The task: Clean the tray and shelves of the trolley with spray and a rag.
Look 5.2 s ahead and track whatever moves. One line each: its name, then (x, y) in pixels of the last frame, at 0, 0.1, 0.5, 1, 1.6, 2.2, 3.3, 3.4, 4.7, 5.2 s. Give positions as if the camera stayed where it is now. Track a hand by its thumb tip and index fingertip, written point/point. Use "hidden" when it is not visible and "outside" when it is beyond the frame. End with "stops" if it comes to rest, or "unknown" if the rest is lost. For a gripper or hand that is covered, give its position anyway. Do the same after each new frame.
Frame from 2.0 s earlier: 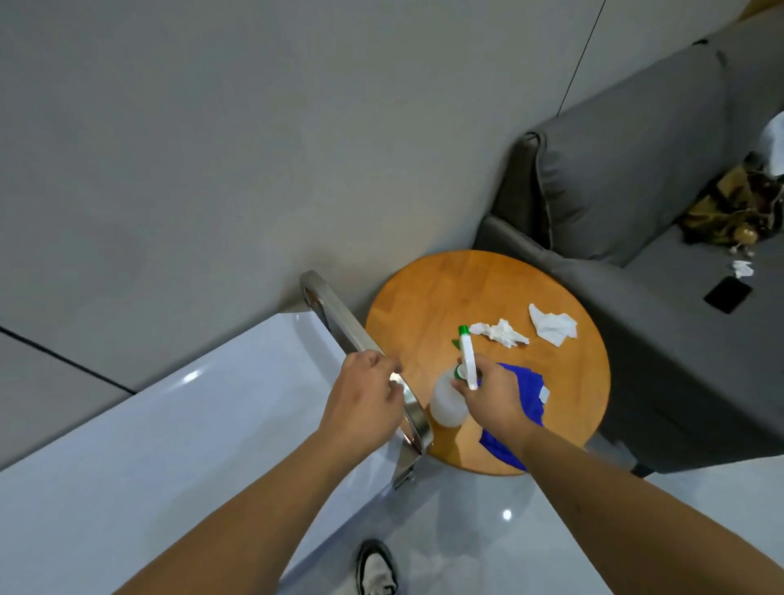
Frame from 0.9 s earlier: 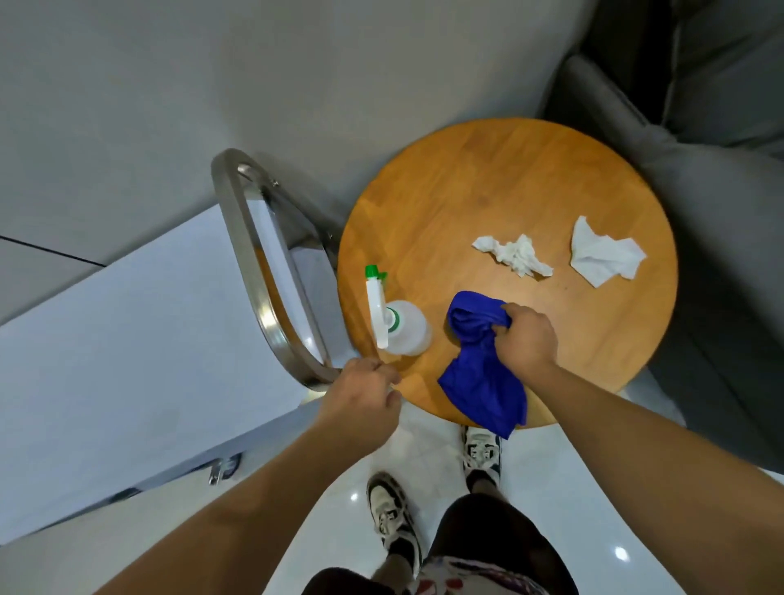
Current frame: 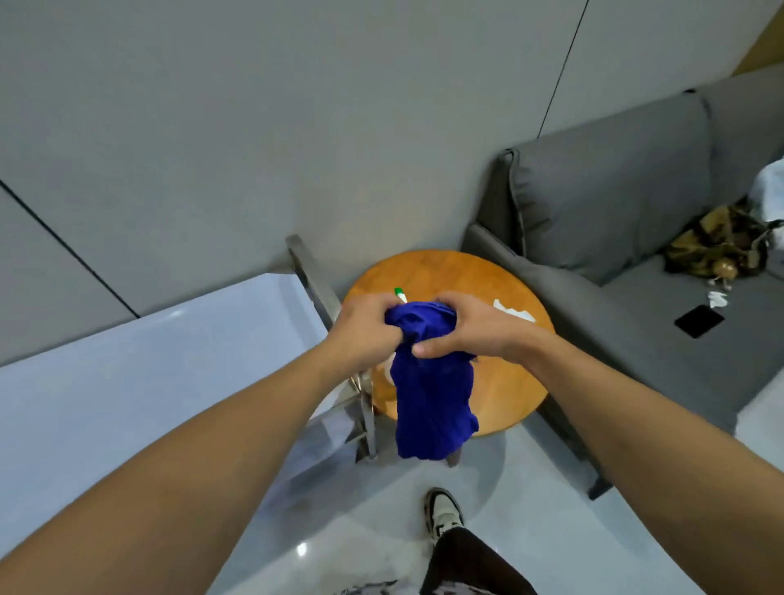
blue cleaning rag: (432, 380) (396, 388) (159, 421) (8, 477) (135, 417) (242, 360) (287, 396) (290, 396) (265, 291) (276, 322)
left hand: (395, 332)/(405, 328) (359, 321)/(370, 326) (168, 329)/(180, 329) outside (26, 349)/(63, 338) (195, 312)/(190, 313) (244, 412)/(249, 407) (236, 407)/(243, 399) (221, 391)/(213, 336) (220, 399)/(214, 340)
right hand: (415, 351)/(425, 327) (384, 380)/(396, 325) (225, 357)/(225, 341) (73, 413)/(95, 359) (223, 297)/(189, 296) (289, 293)/(266, 300) (253, 417)/(287, 377) (250, 411)/(294, 373) (230, 291)/(266, 271) (243, 330)/(273, 301)

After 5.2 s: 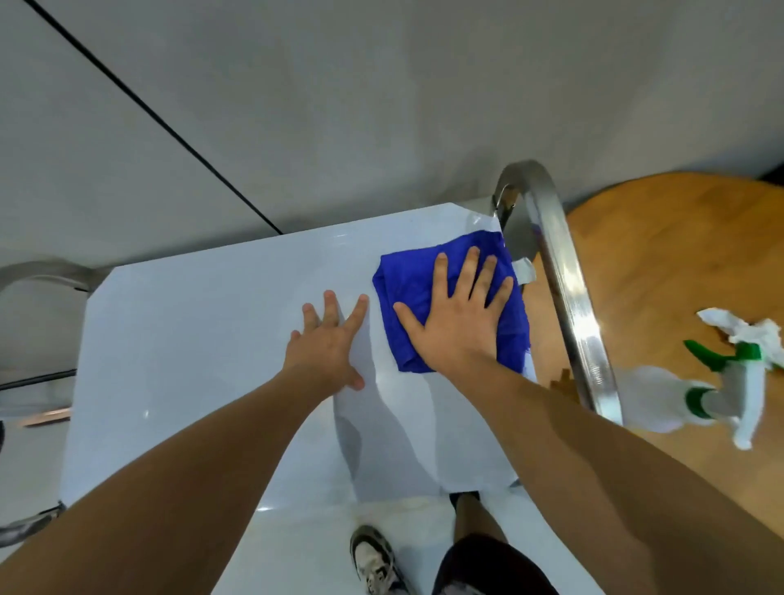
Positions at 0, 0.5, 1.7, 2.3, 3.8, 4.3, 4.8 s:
blue cleaning rag: (452, 302) (421, 476) (341, 304) (324, 272) (214, 350) (140, 298) (132, 314)
left hand: (360, 381)/(359, 293) (360, 381)/(350, 300) (265, 361)/(230, 302) (266, 365)/(233, 302) (166, 433)/(151, 345) (168, 437)/(130, 346) (146, 451)/(108, 451)
right hand: (401, 300)/(449, 253) (369, 477)/(426, 430) (278, 300)/(325, 252) (267, 266)/(315, 230) (149, 352)/(190, 298) (98, 349)/(86, 310) (82, 366)/(79, 327)

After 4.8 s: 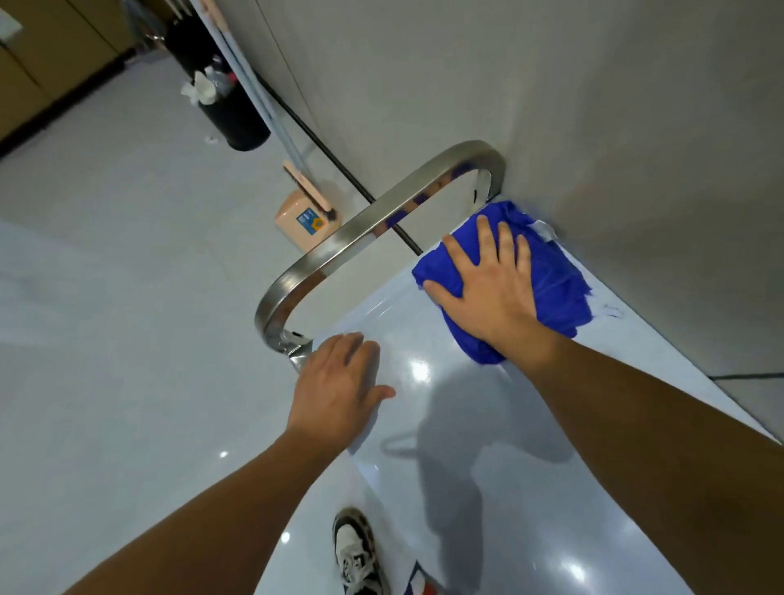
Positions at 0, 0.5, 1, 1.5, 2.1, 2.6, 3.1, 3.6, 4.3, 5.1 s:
blue cleaning rag: (502, 282) (374, 371) (378, 414) (392, 394) (485, 271) (566, 348) outside outside (621, 536) (366, 363)
left hand: (389, 394)/(369, 355) (283, 435)/(275, 419) (271, 436)/(269, 422) (334, 376)/(342, 365) (433, 360)/(423, 313) (447, 399)/(472, 369) (621, 583)/(675, 515) (613, 575)/(670, 510) (510, 464)/(516, 408) (278, 418)/(289, 385)
right hand: (429, 278)/(453, 233) (298, 378)/(325, 321) (340, 445)/(324, 404) (344, 385)/(348, 359) (418, 245)/(473, 213) (529, 305)/(585, 299) (779, 515)/outside outside (550, 468)/(627, 461) (290, 374)/(326, 323)

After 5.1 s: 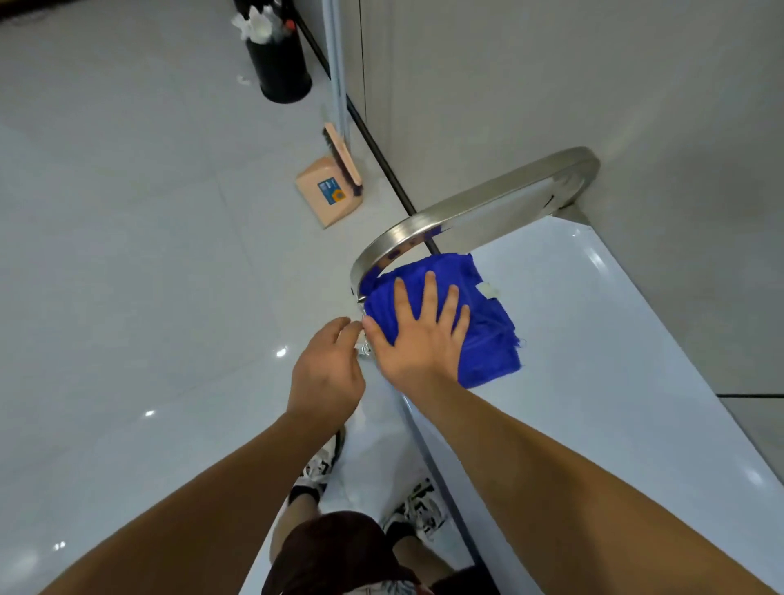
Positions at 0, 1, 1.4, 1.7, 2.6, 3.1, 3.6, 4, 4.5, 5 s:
blue cleaning rag: (441, 321) (452, 396) (566, 532) outside outside (370, 350) (292, 368) outside outside outside
left hand: (348, 355)/(358, 327) (366, 394)/(382, 385) (474, 493)/(492, 472) outside/(532, 550) (480, 516)/(502, 493) (252, 302)/(288, 296) (230, 360)/(258, 364) (326, 558)/(349, 557) (436, 564)/(455, 557) (518, 557)/(539, 536)
right hand: (370, 316)/(404, 278) (397, 397)/(422, 352) (498, 502)/(552, 470) outside outside (375, 346)/(384, 375) (300, 366)/(314, 354) outside outside (515, 589)/outside

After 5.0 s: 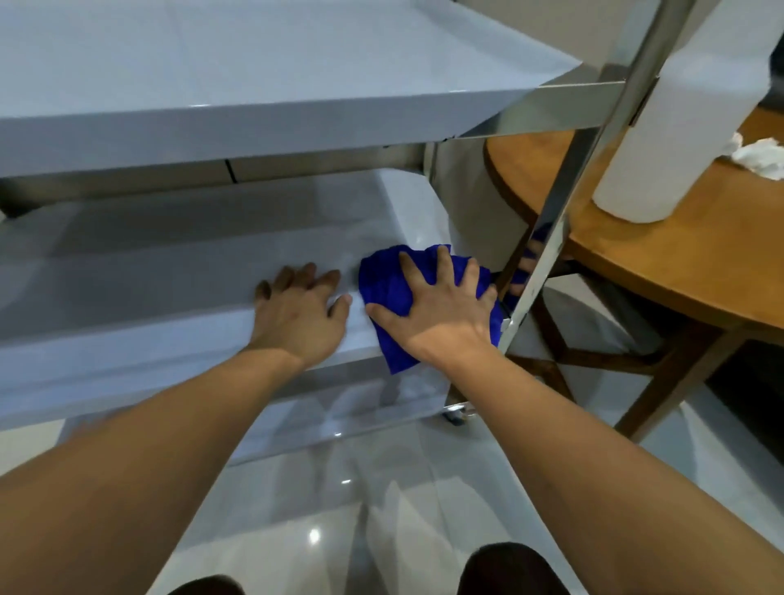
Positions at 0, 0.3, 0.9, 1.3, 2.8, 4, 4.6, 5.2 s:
blue cleaning rag: (429, 302) (422, 279) (388, 184) (387, 216) (284, 203) (170, 331) (125, 226) (103, 317)
left hand: (345, 293)/(335, 269) (344, 293)/(336, 268) (343, 291)/(333, 265) (332, 285)/(319, 267) (194, 305)/(195, 310) (41, 320)/(76, 333) (34, 318)/(65, 341) outside/(9, 314)
right hand: (372, 300)/(407, 249) (366, 273)/(396, 229) (345, 181)/(377, 157) (348, 217)/(367, 188) (233, 201)/(259, 167) (90, 343)/(84, 294) (53, 227)/(85, 191) (25, 343)/(15, 299)

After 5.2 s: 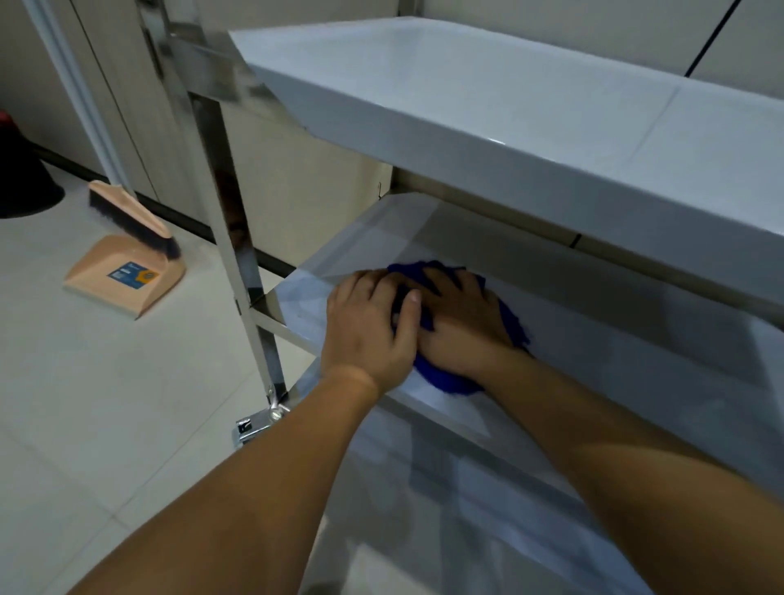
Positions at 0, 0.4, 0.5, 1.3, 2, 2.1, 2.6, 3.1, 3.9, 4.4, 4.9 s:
blue cleaning rag: (453, 325) (434, 360) (405, 351) (380, 253) (413, 218) (422, 225) (507, 262) (723, 350) (700, 422) (498, 303) (322, 296)
left hand: (411, 288)/(405, 286) (333, 275)/(338, 279) (276, 280)/(265, 289) (259, 248)/(239, 262) (258, 249)/(239, 260) (257, 250)/(242, 263) (495, 366)/(484, 373) (660, 461)/(601, 439) (636, 451)/(613, 445) (409, 404)/(406, 368) (389, 388)/(397, 381)
right hand: (400, 314)/(404, 271) (372, 342)/(372, 295) (348, 334)/(350, 284) (335, 230)/(356, 206) (371, 206)/(394, 183) (383, 216)/(405, 193) (474, 245)/(497, 222) (686, 321)/(728, 306) (654, 391)/(686, 353) (454, 284)/(471, 251) (275, 304)/(292, 263)

